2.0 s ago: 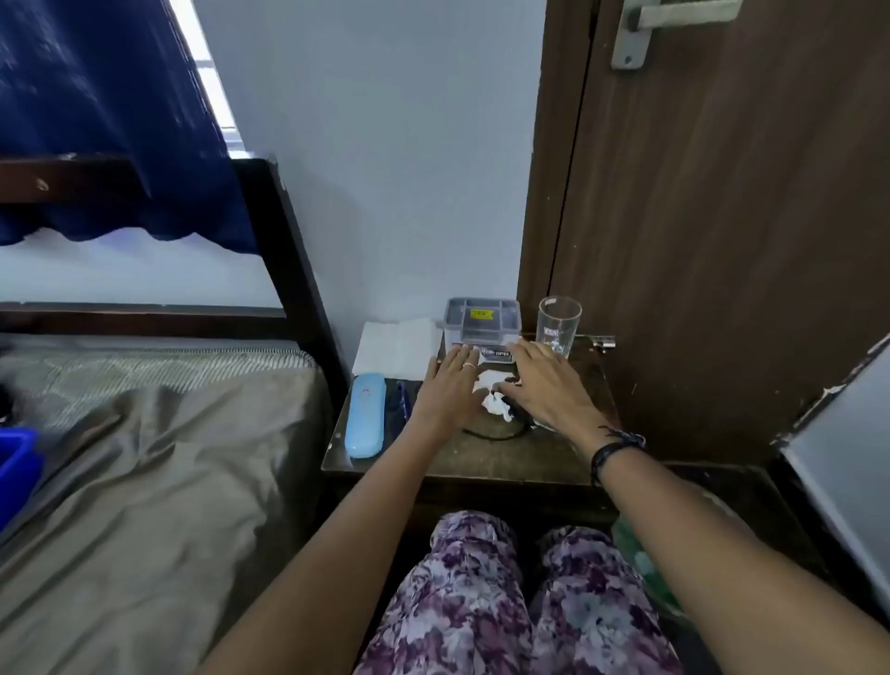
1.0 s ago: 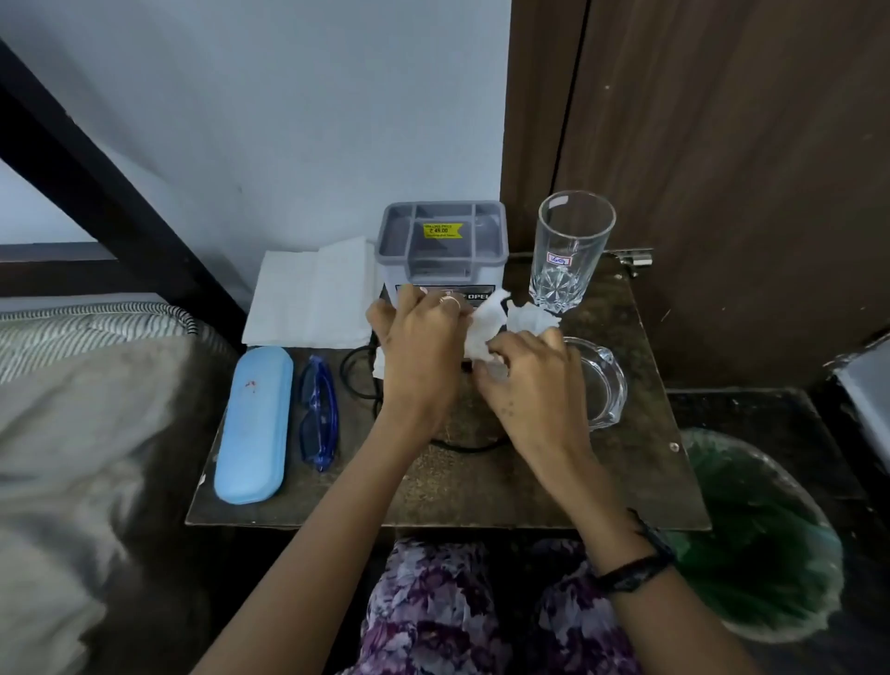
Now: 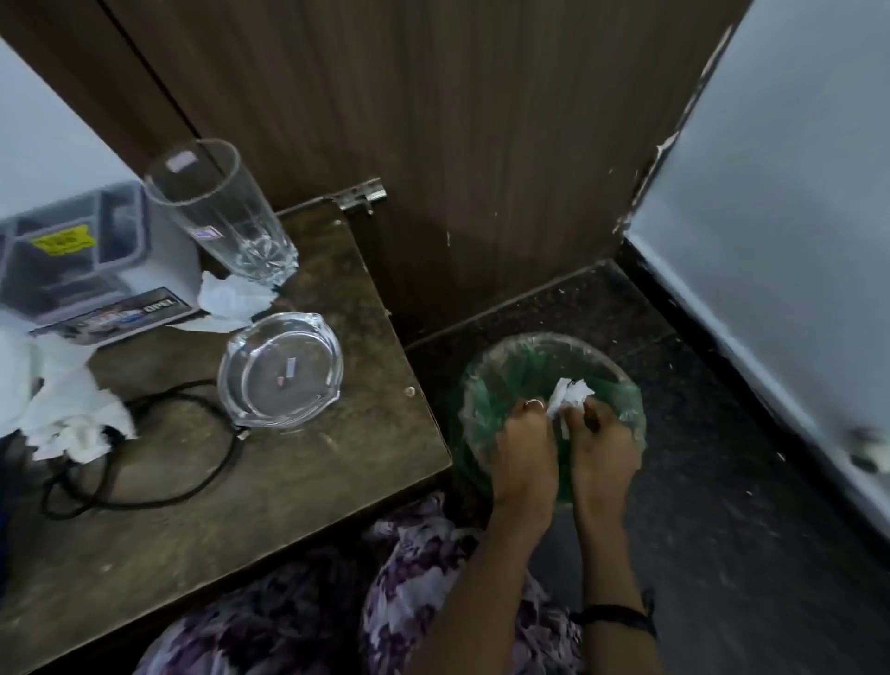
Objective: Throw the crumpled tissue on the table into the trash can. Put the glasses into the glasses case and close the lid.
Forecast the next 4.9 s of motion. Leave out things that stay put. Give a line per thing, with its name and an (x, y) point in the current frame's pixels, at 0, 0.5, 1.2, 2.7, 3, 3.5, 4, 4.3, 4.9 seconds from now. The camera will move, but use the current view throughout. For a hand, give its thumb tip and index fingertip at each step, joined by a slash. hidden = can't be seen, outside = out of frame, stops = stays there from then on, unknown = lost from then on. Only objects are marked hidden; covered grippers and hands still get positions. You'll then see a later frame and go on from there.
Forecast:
crumpled white tissue: (70, 404) (70, 404) (98, 379) (582, 351) (568, 399) hidden hidden hidden hidden
crumpled white tissue: (231, 299) (231, 299) (216, 301) (638, 363) (603, 409) hidden hidden hidden hidden
left hand: (541, 408)/(543, 411) (545, 401)/(548, 381) (80, 416)/(71, 389) (536, 357)/(533, 364) (553, 414)/(554, 426) (548, 428)/(550, 415) (293, 401)/(301, 360) (114, 435)/(126, 415) outside
right hand: (571, 402)/(567, 407) (570, 380)/(555, 360) (190, 320)/(214, 291) (600, 373)/(596, 350) (585, 411)/(580, 408) (571, 423)/(558, 403) (288, 361)/(251, 340) (125, 426)/(82, 418) outside

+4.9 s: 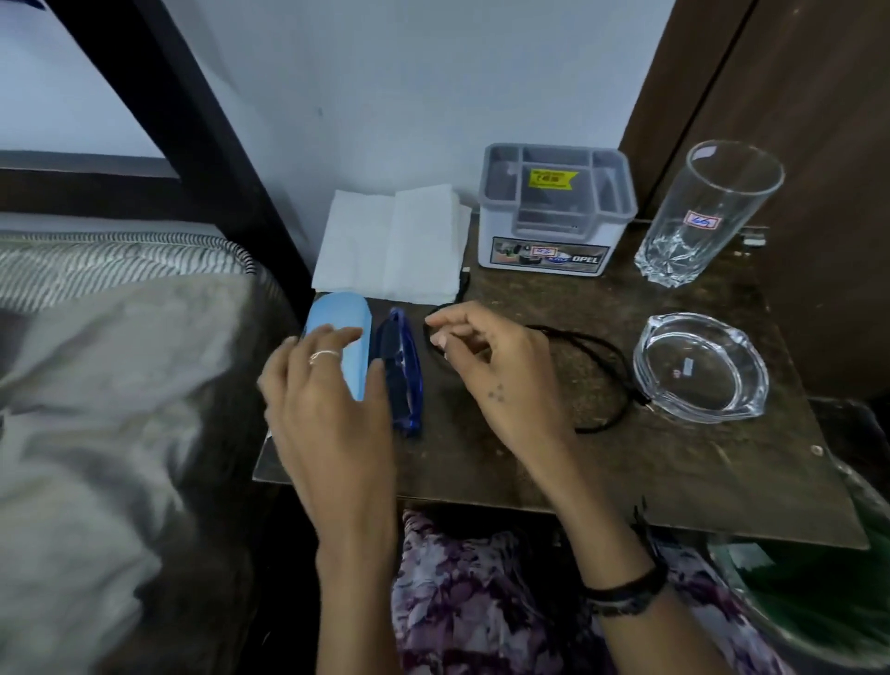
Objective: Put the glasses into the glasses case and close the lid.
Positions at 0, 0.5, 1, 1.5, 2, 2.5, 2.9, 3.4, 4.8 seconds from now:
light blue glasses case: (338, 348) (333, 350) (544, 363) (563, 352) (557, 364) (537, 407) (514, 399) (518, 417) (532, 404)
dark blue glasses: (398, 370) (398, 370) (398, 370) (398, 370) (398, 370) (398, 370) (398, 370) (398, 370) (429, 293)
left hand: (374, 364)/(351, 331) (349, 397)/(305, 331) (537, 418)/(507, 322) (606, 409)/(530, 320) (553, 421)/(445, 305) (526, 443)/(481, 371) (516, 429)/(463, 368) (522, 452)/(461, 385) (519, 457)/(452, 350)
right hand: (442, 336)/(426, 322) (423, 339)/(407, 319) (584, 344)/(588, 332) (542, 364)/(588, 320) (575, 419)/(575, 331) (568, 448)/(551, 384) (542, 444)/(529, 372) (539, 422)/(502, 355) (439, 298)/(454, 299)

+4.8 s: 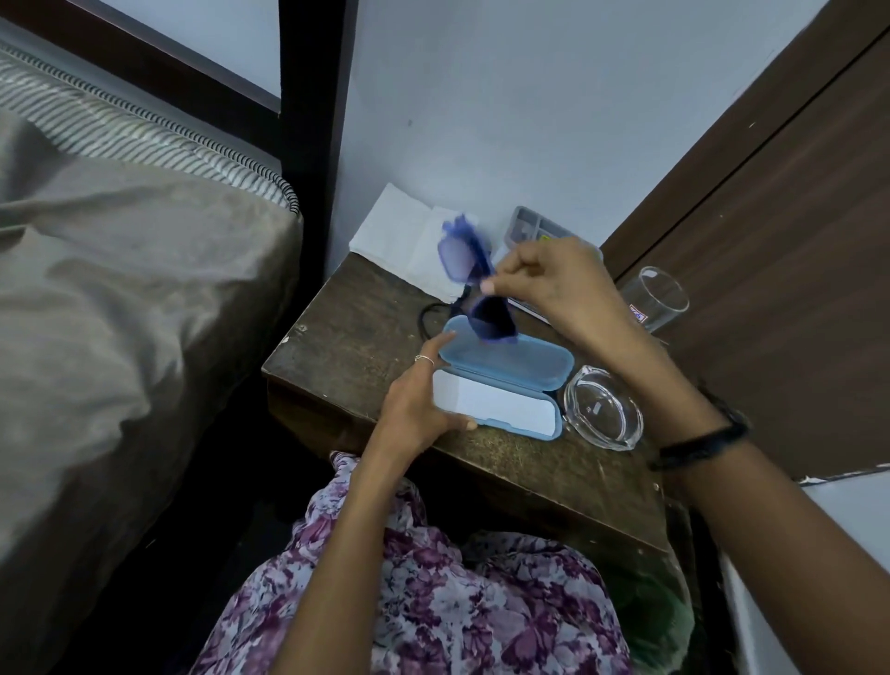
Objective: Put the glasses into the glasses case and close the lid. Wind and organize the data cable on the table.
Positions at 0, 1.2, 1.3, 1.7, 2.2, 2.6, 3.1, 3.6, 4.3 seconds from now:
light blue glasses case: (501, 385) (498, 390) (497, 386) (494, 384) (500, 371) (438, 310) (358, 299) stops
dark blue glasses: (476, 278) (497, 394) (497, 394) (497, 391) hidden hidden hidden hidden hidden
black data cable: (438, 317) (438, 317) (438, 317) (438, 317) (438, 317) (438, 317) (438, 317) (438, 317) (471, 351)
left hand: (474, 424)/(452, 332) (480, 415)/(412, 304) (480, 408)/(407, 302) (484, 388)/(451, 320) (486, 388)/(484, 337) (431, 339)/(415, 314) (373, 336)/(339, 306) (418, 328)/(401, 303) (517, 346)/(517, 365)
right hand: (481, 284)/(489, 289) (541, 390)/(528, 357) (541, 404)/(526, 366) (512, 428)/(523, 364) (525, 408)/(530, 353) (467, 299)/(470, 296) (363, 289)/(372, 303) (535, 351)/(531, 336) (518, 365)/(529, 356)

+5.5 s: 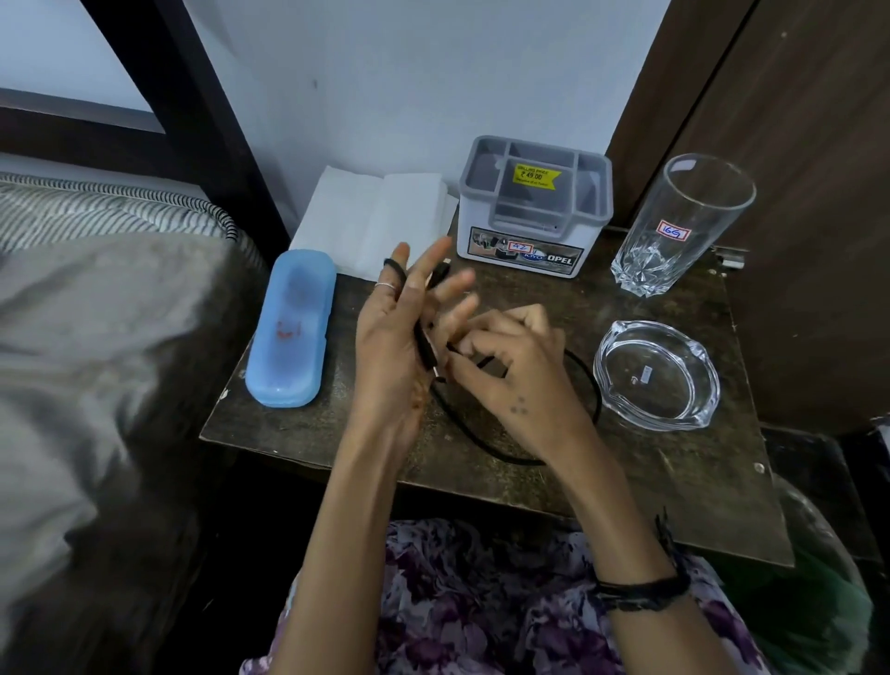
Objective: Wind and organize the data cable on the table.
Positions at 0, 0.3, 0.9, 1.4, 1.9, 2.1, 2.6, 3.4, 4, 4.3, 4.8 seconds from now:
black data cable: (452, 369) (461, 382) (491, 347) (463, 347) (475, 342) (478, 355) (458, 356) (437, 373) (471, 326) (439, 324) (474, 357)
left hand: (422, 269)/(418, 238) (439, 282)/(403, 211) (477, 303)/(445, 356) (430, 299)/(435, 330) (432, 296)/(414, 358) (448, 313)/(407, 365) (415, 289)/(414, 334) (356, 268)/(319, 239) (507, 304)/(481, 341) (448, 290)/(435, 348) (490, 348)/(454, 393)
right hand: (433, 359)/(448, 373) (441, 369)/(468, 403) (549, 290)/(530, 283) (505, 294)/(479, 277) (554, 286)/(549, 272) (550, 305)/(537, 276) (474, 307)/(475, 288) (437, 377)/(424, 368) (523, 315)/(520, 322) (516, 302)/(497, 277) (531, 299)/(517, 279)

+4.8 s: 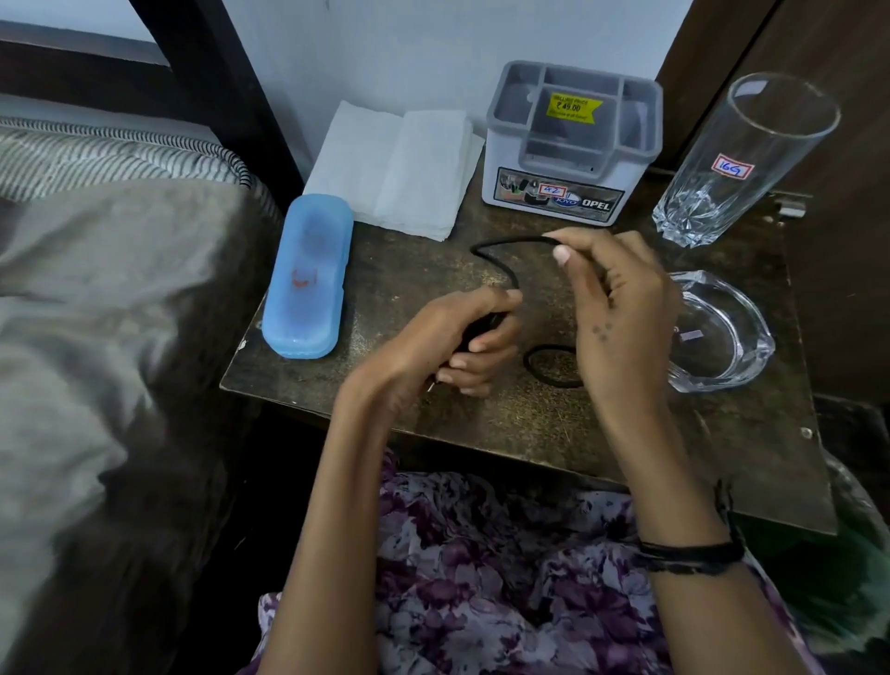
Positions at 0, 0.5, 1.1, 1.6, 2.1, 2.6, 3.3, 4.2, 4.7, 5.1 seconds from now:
black data cable: (501, 306) (439, 285) (445, 268) (526, 298) (500, 280) (440, 273) (461, 264) (406, 257) (433, 270) (469, 298)
left hand: (517, 299)/(478, 345) (376, 209)/(405, 164) (303, 226)/(337, 177) (485, 234)/(526, 229) (543, 288)/(501, 327) (390, 202)/(426, 154) (486, 246)/(510, 264) (357, 219)/(367, 205) (427, 235)/(446, 203) (474, 268)/(517, 272)
right hand: (564, 244)/(549, 223) (496, 304)/(472, 302) (554, 285)/(531, 273) (644, 234)/(594, 216) (561, 252)/(572, 181) (474, 291)/(492, 228) (585, 272)/(574, 217) (482, 274)/(458, 276) (456, 315)/(431, 313) (499, 271)/(469, 253)

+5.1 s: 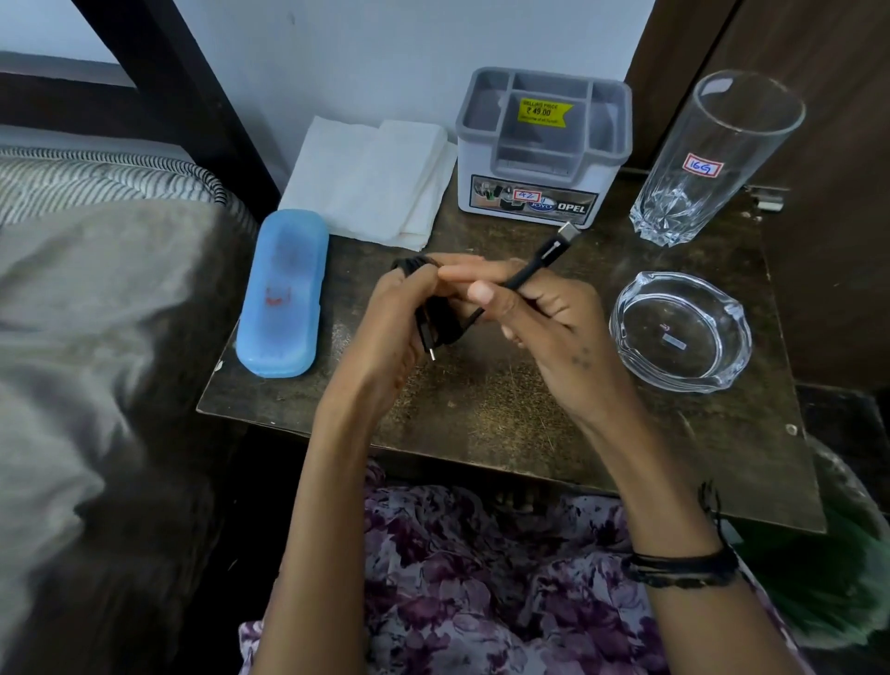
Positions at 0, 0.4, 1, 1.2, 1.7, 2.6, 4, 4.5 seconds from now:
black data cable: (442, 309) (454, 321) (486, 325) (498, 330) (499, 325) (490, 292) (468, 288) (458, 293)
left hand: (448, 278)/(489, 281) (464, 256)/(486, 348) (505, 302)/(492, 281) (516, 295)/(517, 240) (479, 297)/(514, 242) (476, 289)/(476, 281) (449, 275)/(472, 282) (436, 270)/(470, 287)
right hand: (470, 282)/(439, 265) (468, 280)/(431, 237) (505, 245)/(492, 229) (528, 236)/(494, 264) (513, 246)/(489, 290) (494, 286)/(493, 242) (476, 310)/(496, 263) (456, 314)/(451, 285)

